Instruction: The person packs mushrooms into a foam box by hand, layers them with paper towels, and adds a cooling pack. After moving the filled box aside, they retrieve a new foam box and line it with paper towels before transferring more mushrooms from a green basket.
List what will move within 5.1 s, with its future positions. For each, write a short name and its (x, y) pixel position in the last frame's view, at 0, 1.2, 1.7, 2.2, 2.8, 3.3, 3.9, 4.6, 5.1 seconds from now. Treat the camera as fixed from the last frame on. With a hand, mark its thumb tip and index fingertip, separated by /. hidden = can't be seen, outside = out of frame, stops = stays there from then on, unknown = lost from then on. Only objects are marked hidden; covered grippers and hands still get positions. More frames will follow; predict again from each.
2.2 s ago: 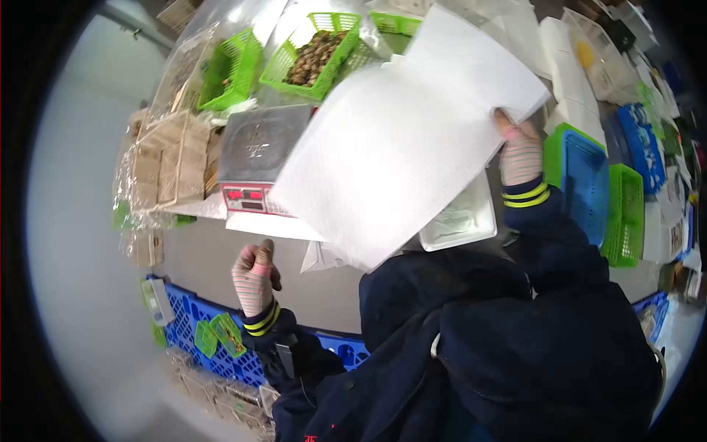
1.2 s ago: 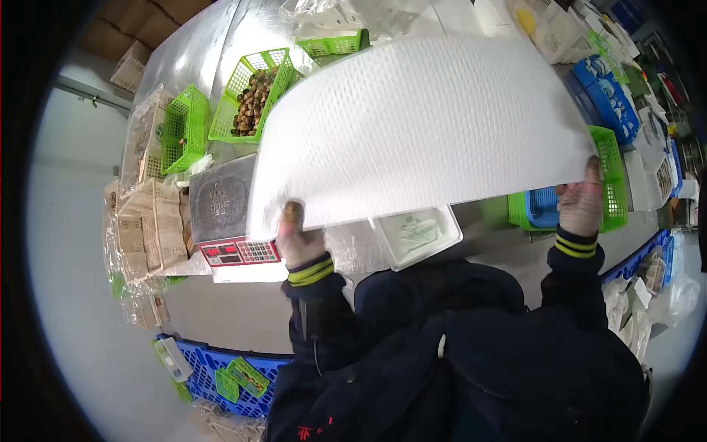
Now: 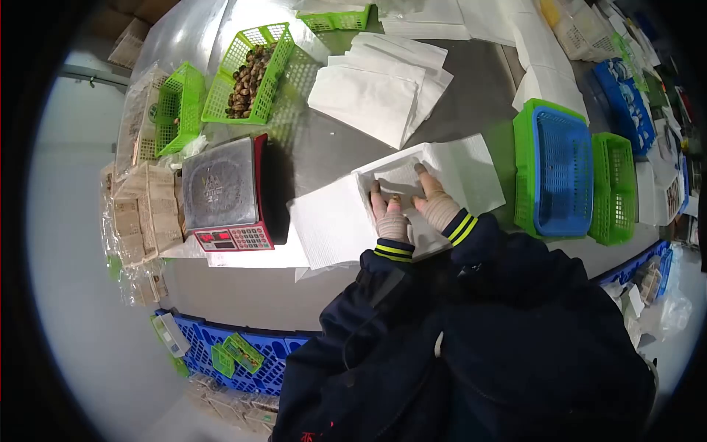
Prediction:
long white paper towel: (402, 201) (427, 193) (413, 195) (413, 195) (413, 195) (413, 195) (414, 196) (408, 201) (420, 192)
blue plastic basket: (562, 171) (541, 176) (566, 179) (655, 222) (646, 207) hidden hidden hidden hidden
empty green plastic basket: (526, 160) (546, 116) (509, 104) (539, 174) (598, 187) (618, 196) (616, 182) stops
green basket of mushrooms: (249, 75) (249, 75) (249, 75) (249, 75) (249, 75) (249, 75) (249, 75) (367, 62) (527, 196)
left hand: (394, 195)/(375, 181) (460, 212)/(453, 183) (512, 176)/(505, 180) (547, 199)/(545, 186) (601, 215)/(594, 200) (526, 209)/(517, 201) (386, 192)/(365, 185) (387, 192)/(369, 183) (391, 188)/(377, 178)
right hand: (412, 198)/(418, 164) (577, 203)/(579, 200) (594, 202)/(596, 204) (667, 250)/(667, 249) (655, 210)/(653, 200) (650, 173)/(648, 163) (366, 89)/(364, 96) (426, 62)/(421, 57) (584, 180)/(588, 176)

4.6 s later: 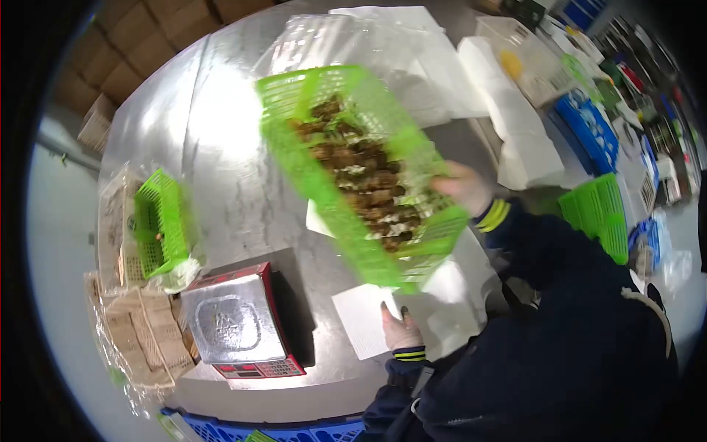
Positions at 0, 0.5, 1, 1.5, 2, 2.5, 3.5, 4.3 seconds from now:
long white paper towel: (425, 315) (432, 301) (434, 302) (438, 299) (405, 327) stops
folded white paper towel: hidden hidden (507, 105) (527, 106) (461, 219) (472, 299) (456, 286) (428, 234)
green basket of mushrooms: (359, 177) (537, 239) stops
left hand: (403, 310)/(383, 304) (405, 304)/(388, 295) (403, 307)/(391, 298) (407, 306)/(393, 297) (502, 246)/(465, 220) (482, 341)/(483, 317) (477, 328)/(473, 301) (437, 292)/(440, 279)
right hand: (432, 183)/(424, 173) (573, 232)/(575, 226) (530, 108)/(531, 111) (545, 89)/(545, 90) (450, 180)/(445, 184) (485, 265)/(469, 264) (453, 224)/(442, 228) (483, 265)/(477, 239)

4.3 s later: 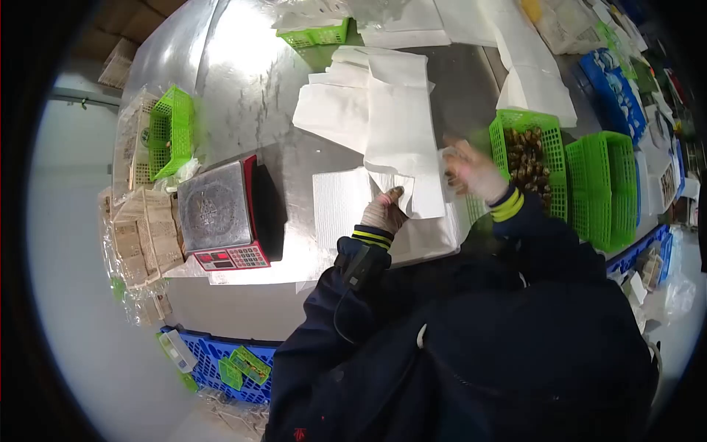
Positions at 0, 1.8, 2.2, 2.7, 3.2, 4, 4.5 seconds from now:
folded white paper towel: (400, 133) (402, 163) (397, 161) (401, 160) stops
small brown mushroom: hidden hidden hidden (532, 187) (518, 206) (413, 242) (414, 242)
left hand: (398, 188)/(408, 181) (380, 225)/(380, 215) (393, 238)/(392, 243) (438, 255)/(441, 248) (453, 236)/(449, 226) (399, 244)/(394, 245) (398, 242)/(396, 245)
right hand: (446, 163)/(447, 140) (437, 230)/(442, 232) (425, 236)/(432, 236) (535, 189)/(538, 183) (512, 214)/(512, 203) (419, 243)/(420, 234) (427, 239)/(426, 235)

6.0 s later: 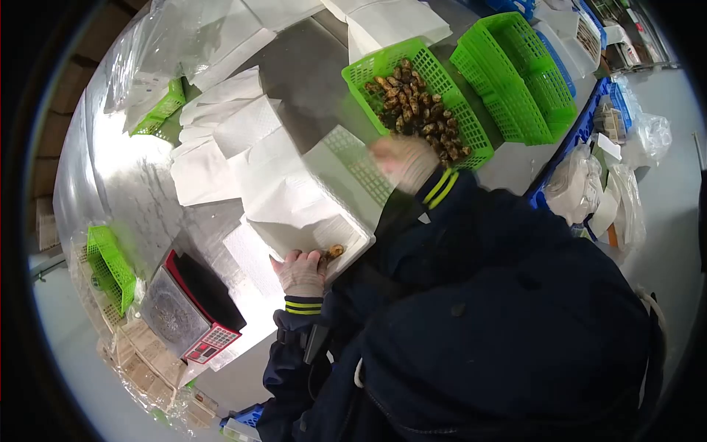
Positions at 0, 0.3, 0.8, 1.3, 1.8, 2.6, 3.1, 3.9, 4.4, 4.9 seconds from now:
small brown mushroom: hidden hidden hidden hidden (394, 78) (345, 241) hidden hidden hidden hidden
left hand: (323, 262)/(317, 259) (321, 265)/(318, 258) (323, 265)/(317, 258) (324, 258)/(322, 253) (324, 259)/(324, 256) (319, 257)/(320, 256) (337, 250)/(316, 251) (312, 246)/(309, 241) (319, 252)/(314, 245) (320, 255)/(319, 252)
right hand: (376, 169)/(370, 158) (405, 116)/(418, 104) (418, 93)/(419, 88) (399, 98)/(408, 88) (388, 93)/(395, 84) (344, 229)/(344, 227) (332, 221)/(345, 215) (328, 195)/(334, 201) (331, 236)/(341, 228) (336, 237)/(341, 232)

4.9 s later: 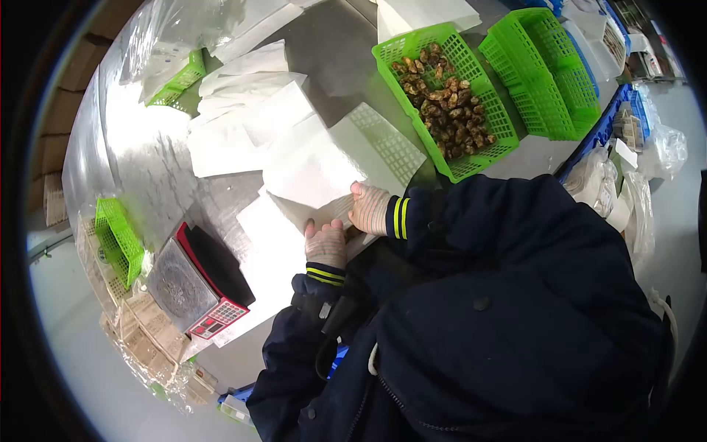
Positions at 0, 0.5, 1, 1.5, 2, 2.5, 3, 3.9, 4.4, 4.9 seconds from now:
small brown mushroom: hidden hidden (407, 77) (333, 198) (340, 231) (347, 220) stops
small brown mushroom: hidden hidden hidden hidden hidden (429, 70) (377, 126) (345, 225) hidden hidden
small brown mushroom: hidden hidden hidden hidden hidden hidden hidden hidden (442, 95) (412, 90)
left hand: (339, 233)/(338, 230) (350, 232)/(351, 221) (345, 196)/(341, 180) (325, 231)/(327, 230) (342, 236)/(330, 230) (337, 224)/(331, 214) (339, 226)/(339, 219) (346, 228)/(339, 223) (348, 227)/(349, 214) (335, 225)/(332, 208)
right hand: (356, 216)/(362, 211) (431, 104)/(427, 87) (409, 81)/(406, 76) (343, 186)/(337, 177) (348, 225)/(349, 219) (428, 73)/(434, 69) (376, 130)/(373, 118) (355, 206)/(349, 199) (445, 100)/(443, 93) (412, 89)/(409, 83)

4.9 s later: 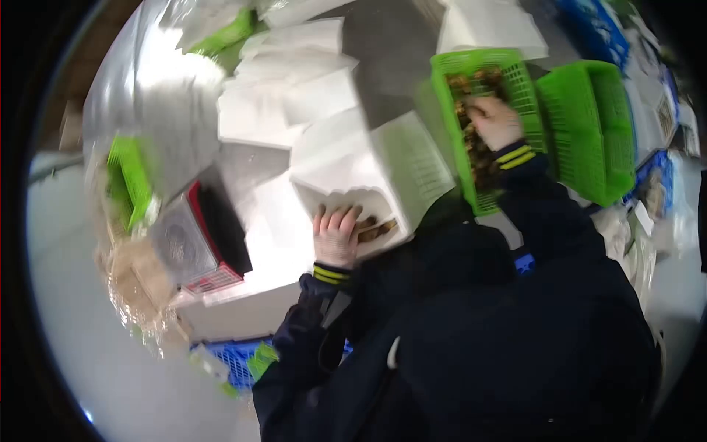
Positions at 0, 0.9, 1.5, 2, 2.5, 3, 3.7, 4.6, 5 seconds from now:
small brown mushroom: (466, 110) (398, 188) (355, 236) (370, 234) stops
left hand: (355, 226)/(357, 209) (345, 232)/(347, 226) (349, 234)/(345, 224) (345, 236)/(345, 227) (346, 236)/(346, 226) (347, 240)/(345, 227) (346, 237)/(345, 226) stops
right hand: (466, 110)/(465, 102) (369, 222)/(370, 215) (356, 221)/(360, 213) (477, 141)/(478, 133) (505, 82)/(510, 74) (510, 78)/(515, 71) (503, 124)/(503, 118) (498, 162)/(503, 153) (490, 165)/(495, 156)

